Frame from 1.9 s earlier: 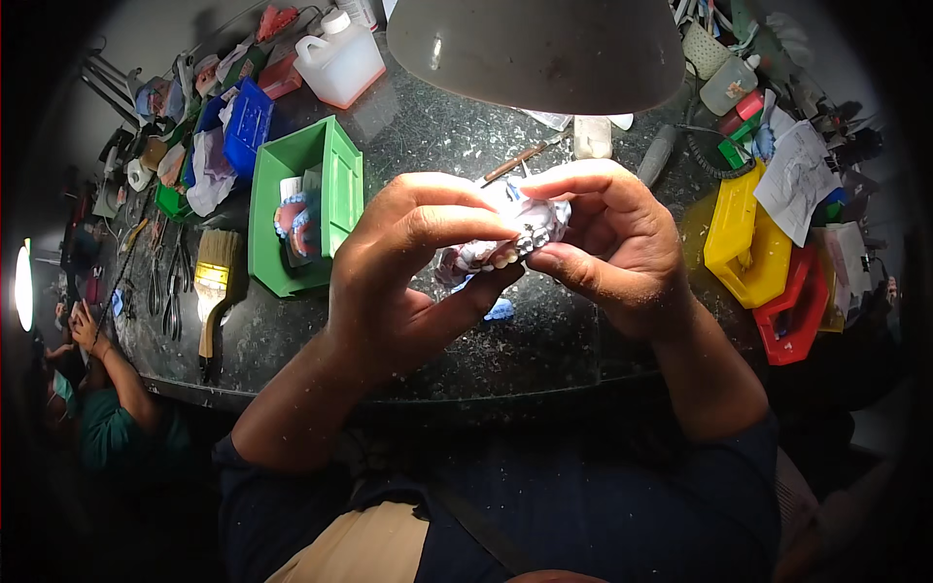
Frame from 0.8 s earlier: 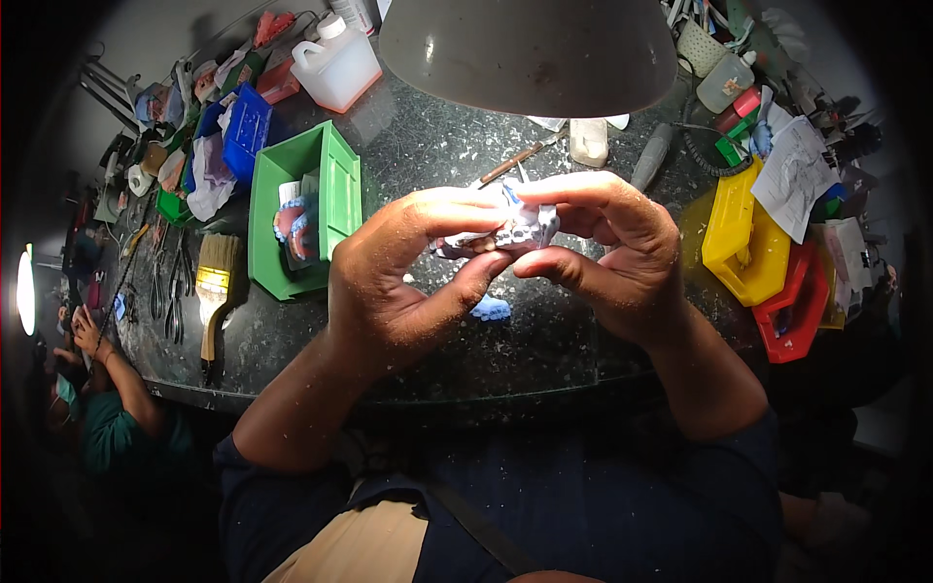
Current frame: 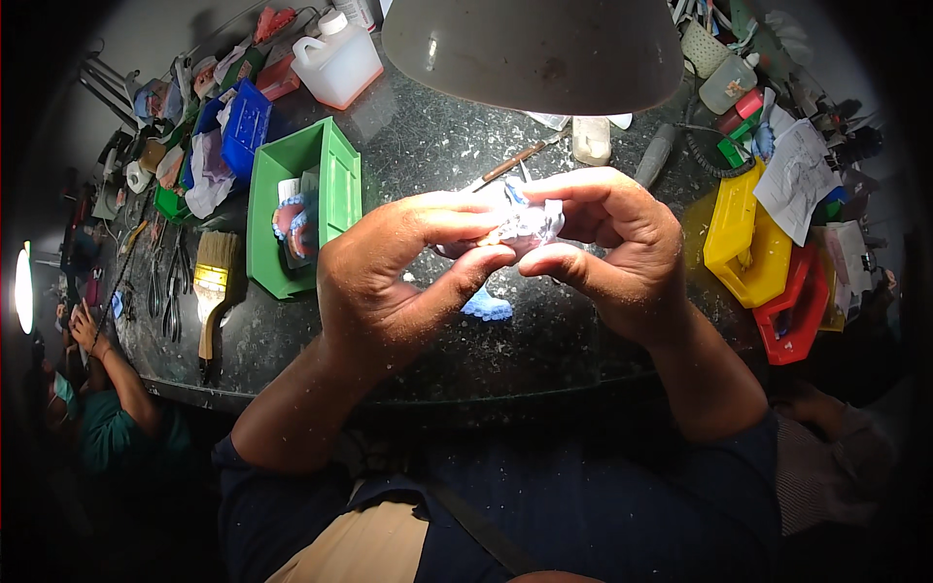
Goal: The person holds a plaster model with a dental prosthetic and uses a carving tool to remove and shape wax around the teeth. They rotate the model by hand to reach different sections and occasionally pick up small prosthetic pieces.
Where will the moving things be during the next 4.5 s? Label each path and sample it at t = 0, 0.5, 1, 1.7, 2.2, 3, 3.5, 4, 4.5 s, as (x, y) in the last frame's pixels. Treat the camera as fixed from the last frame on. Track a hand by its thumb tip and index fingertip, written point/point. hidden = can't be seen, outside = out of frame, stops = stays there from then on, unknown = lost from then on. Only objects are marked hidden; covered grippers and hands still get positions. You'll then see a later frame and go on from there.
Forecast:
large pale plaster dental model: (518, 229) (518, 230) (518, 229) (516, 232) (519, 234) (527, 250) (523, 259) (511, 252) (503, 261)
small partial denture with pink gum: (493, 238) (492, 237) (492, 236) (495, 238) (502, 235) (532, 232) (524, 236) (510, 235) (505, 246)

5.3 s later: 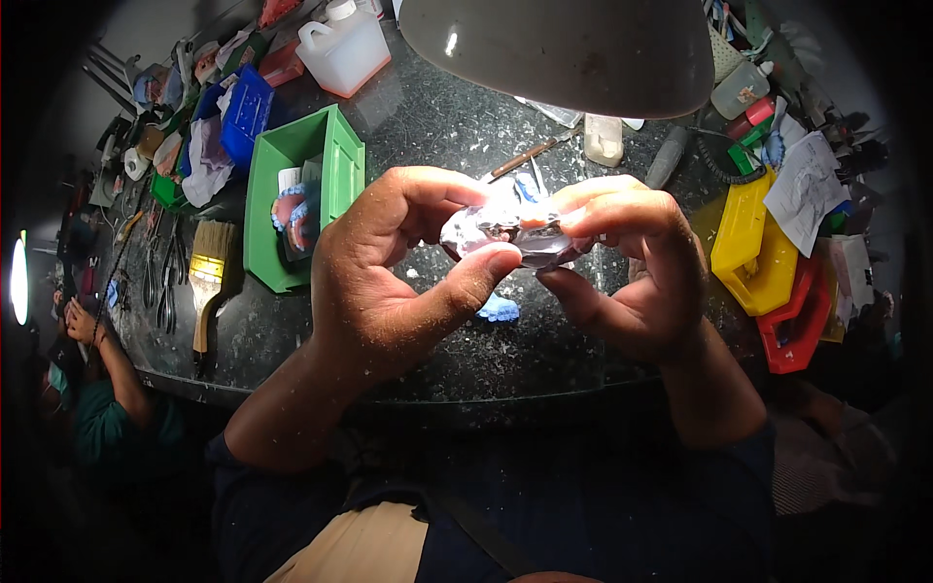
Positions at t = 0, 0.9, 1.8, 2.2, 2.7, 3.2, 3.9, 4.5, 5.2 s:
large pale plaster dental model: (513, 236) (520, 258) (493, 250) (469, 198) (509, 216) (535, 239) (525, 197) (528, 206) (514, 203)
left hand: (507, 262)/(476, 192) (526, 329)/(474, 236) (510, 281)/(481, 223) (485, 217)/(484, 184) (518, 255)/(528, 220) (538, 281)/(549, 242) (524, 244)/(532, 206) (522, 241)/(525, 203) (523, 228)/(519, 192)
right hand: (546, 279)/(571, 212) (556, 265)/(544, 218) (545, 260)/(539, 219) (533, 232)/(538, 197) (556, 263)/(562, 236) (573, 290)/(583, 267) (557, 230)/(564, 206) (552, 220)/(557, 200) (544, 215)/(547, 193)

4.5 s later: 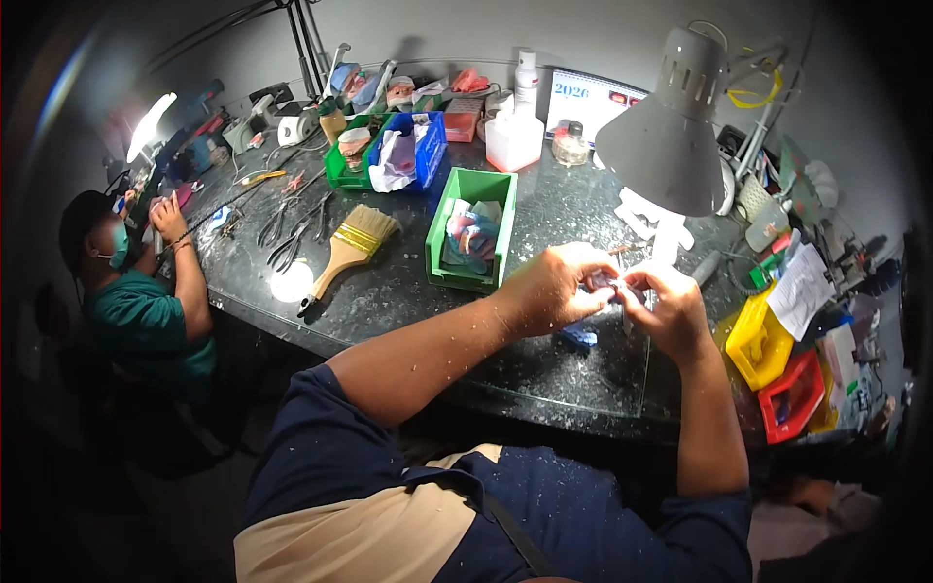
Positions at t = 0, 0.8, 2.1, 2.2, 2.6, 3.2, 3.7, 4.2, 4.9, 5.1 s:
large pale plaster dental model: (608, 283) (600, 279) (616, 264) (618, 263) (627, 324) (615, 322) stops
green plastic bin with dental casts: (472, 229) (472, 229) (472, 229) (472, 229) (472, 229) (459, 222) (468, 253) (526, 286) (647, 385) (595, 349)
red plastic bin: (792, 396) (792, 396) (792, 396) (792, 396) (792, 396) (792, 396) (792, 396) (784, 373) stops
left hand: (607, 292)/(614, 271) (610, 284)/(610, 265) (607, 271)/(606, 247) (608, 270)/(605, 243) (515, 224)/(502, 200) (420, 227)/(404, 230) (399, 247)/(388, 256) (450, 271)/(425, 282) (593, 369)/(572, 369) (527, 331)/(505, 333)
right hand: (625, 288)/(631, 276) (621, 284)/(625, 272) (627, 280)/(629, 256) (630, 276)/(632, 252) (630, 327)/(645, 310) (649, 391)/(668, 370) (794, 417)/(807, 418) (780, 394)/(799, 385) (766, 440)/(772, 431) (765, 438)/(769, 426)

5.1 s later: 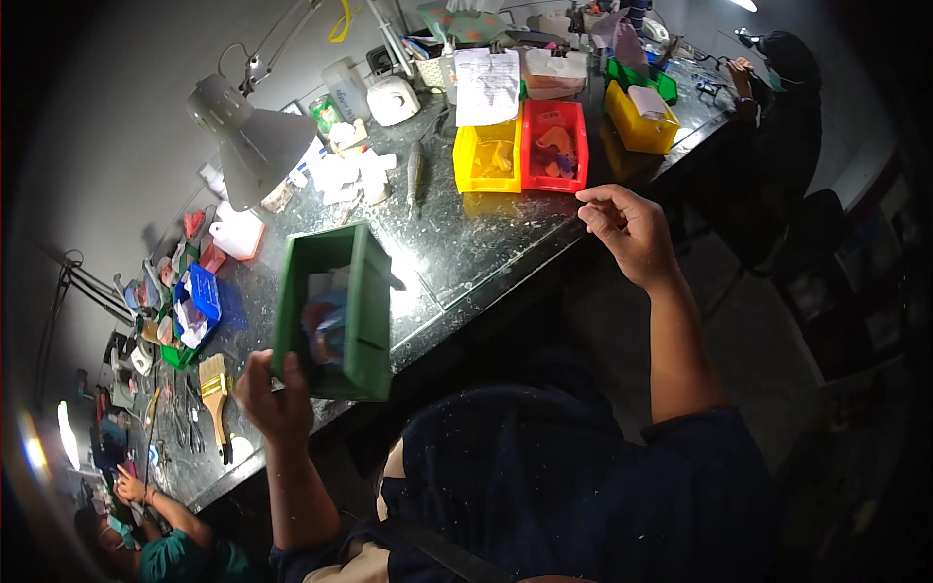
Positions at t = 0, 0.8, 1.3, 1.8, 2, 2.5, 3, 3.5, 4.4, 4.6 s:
green plastic bin with dental casts: (332, 312) (158, 426) (191, 387) stops
left hand: (287, 345)/(282, 359) (161, 452)/(158, 457) (186, 412)/(185, 425) (156, 391)/(144, 385) (210, 321)/(208, 312) (285, 271)/(286, 265) (280, 275)/(281, 268) (283, 276)/(285, 270) (323, 277)/(315, 246) (319, 270)/(316, 249)
right hand: (587, 207)/(584, 195) (547, 188)/(536, 180) (532, 200)/(524, 196) (590, 73)/(590, 71) (559, 100)/(562, 89) (562, 151)/(571, 138) (565, 120)/(563, 111) (581, 158)/(576, 145) (315, 258)/(327, 247) (318, 255)/(329, 245)

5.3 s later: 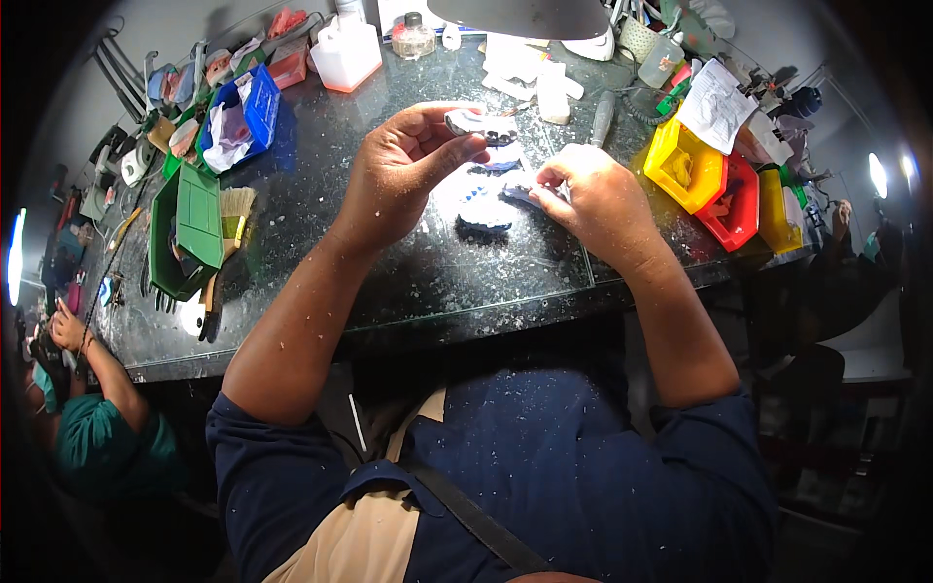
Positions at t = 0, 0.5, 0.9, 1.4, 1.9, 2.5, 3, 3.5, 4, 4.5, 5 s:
small partial denture with pink gum: hidden (542, 149) (494, 112) (484, 147) (484, 148) (483, 149) (487, 149) (481, 144) stops
small grey-white plaster dental model: (481, 127) (476, 125) (464, 132) (465, 170) (468, 164) (467, 150) (475, 149) (477, 147) (476, 159) stops
left hand: (477, 139)/(478, 110) (465, 134)/(472, 113) (422, 118)/(457, 114) (441, 135)/(477, 147) (445, 134)/(479, 151) (477, 156)/(492, 155) (459, 145)/(482, 154) (482, 156)/(484, 155) (495, 188)/(476, 137) (492, 180)/(462, 131) (481, 184)/(454, 135)
right hand: (537, 189)/(550, 177) (555, 157)/(561, 144) (512, 118)/(508, 103) (502, 159)/(494, 136) (496, 159)/(490, 139) (499, 160)/(496, 138) (490, 169)/(491, 130) (495, 160)/(491, 128) (489, 164)/(489, 133) (491, 162)/(488, 130) (493, 160)/(484, 126)

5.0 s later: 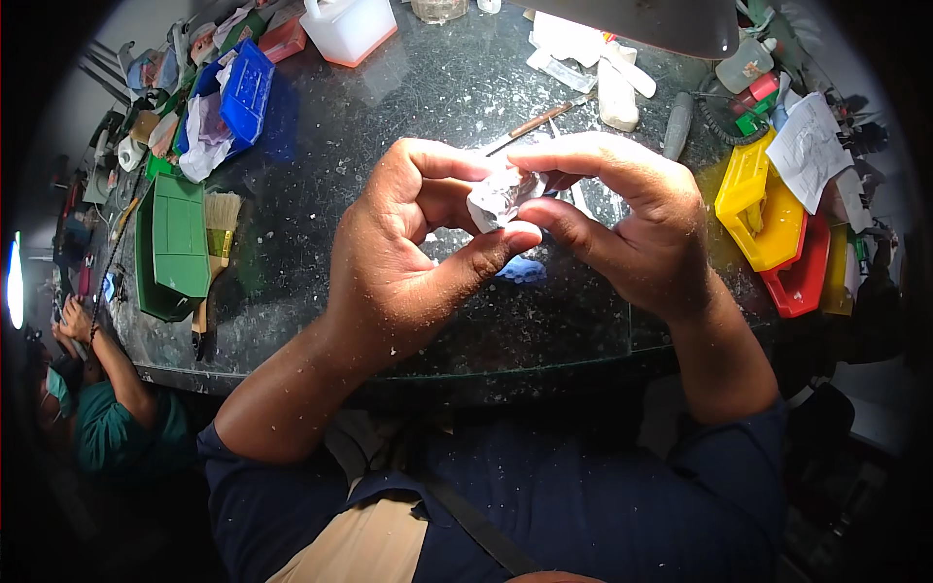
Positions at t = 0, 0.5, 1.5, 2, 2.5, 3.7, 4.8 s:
small partial denture with pink gum: (510, 178) (511, 188) (513, 210) (522, 204) (515, 201) (501, 185) (484, 163)
left hand: (513, 241)/(480, 162) (518, 248)/(477, 170) (494, 219)/(480, 153) (485, 222)/(473, 168) (497, 215)/(481, 158) (487, 201)/(490, 171) (473, 179)/(474, 152)
right hand: (534, 206)/(525, 156) (532, 213)/(519, 162) (540, 203)/(536, 157) (539, 204)/(538, 162) (538, 205)/(540, 157) (531, 214)/(537, 168) (601, 259)/(617, 210)

